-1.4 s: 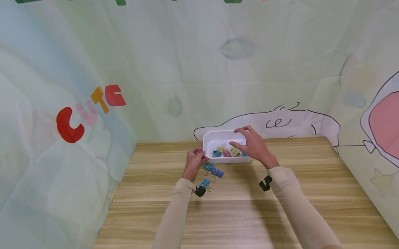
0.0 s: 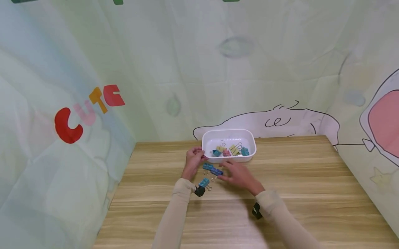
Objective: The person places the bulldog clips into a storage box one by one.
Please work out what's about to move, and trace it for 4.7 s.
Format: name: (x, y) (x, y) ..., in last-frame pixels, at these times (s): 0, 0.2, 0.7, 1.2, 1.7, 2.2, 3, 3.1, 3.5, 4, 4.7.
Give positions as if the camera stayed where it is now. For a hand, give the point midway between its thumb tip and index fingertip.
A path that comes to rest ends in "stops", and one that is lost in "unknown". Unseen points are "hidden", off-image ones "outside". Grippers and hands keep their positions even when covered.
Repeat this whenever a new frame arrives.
blue bulldog clip: (216, 172) (216, 172) (217, 173) (217, 173) (219, 172) (222, 165) (230, 146) (231, 144) (233, 138) (234, 134) (228, 152)
right hand: (211, 171) (210, 173) (209, 174) (211, 175) (213, 173) (215, 165) (224, 147) (225, 145) (226, 140) (227, 136) (224, 135)

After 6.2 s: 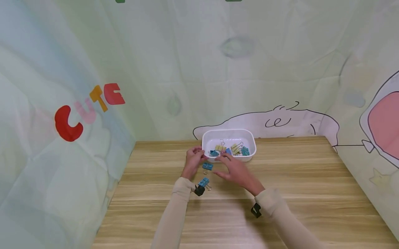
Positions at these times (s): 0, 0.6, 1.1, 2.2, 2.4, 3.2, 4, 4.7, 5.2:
teal bulldog clip: (204, 182) (204, 182) (204, 183) (207, 179) (210, 173) (224, 146) (228, 136) (225, 144) (225, 144)
right hand: (207, 165) (197, 181) (196, 183) (198, 179) (201, 173) (215, 147) (219, 137) (220, 130) (226, 131)

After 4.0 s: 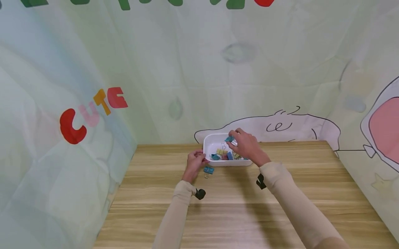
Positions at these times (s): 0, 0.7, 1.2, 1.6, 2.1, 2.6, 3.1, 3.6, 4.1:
teal bulldog clip: (229, 139) (227, 148) stops
right hand: (220, 140) (222, 134) (227, 134) (240, 136) (251, 146) (249, 152) stops

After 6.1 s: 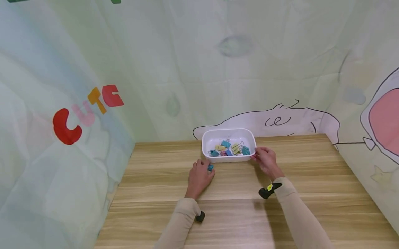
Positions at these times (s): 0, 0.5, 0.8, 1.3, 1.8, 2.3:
teal bulldog clip: (209, 167) (208, 168) (202, 162) (202, 149) (210, 143) (211, 142)
left hand: (204, 166) (202, 167) (197, 162) (196, 149) (204, 143) (203, 143)

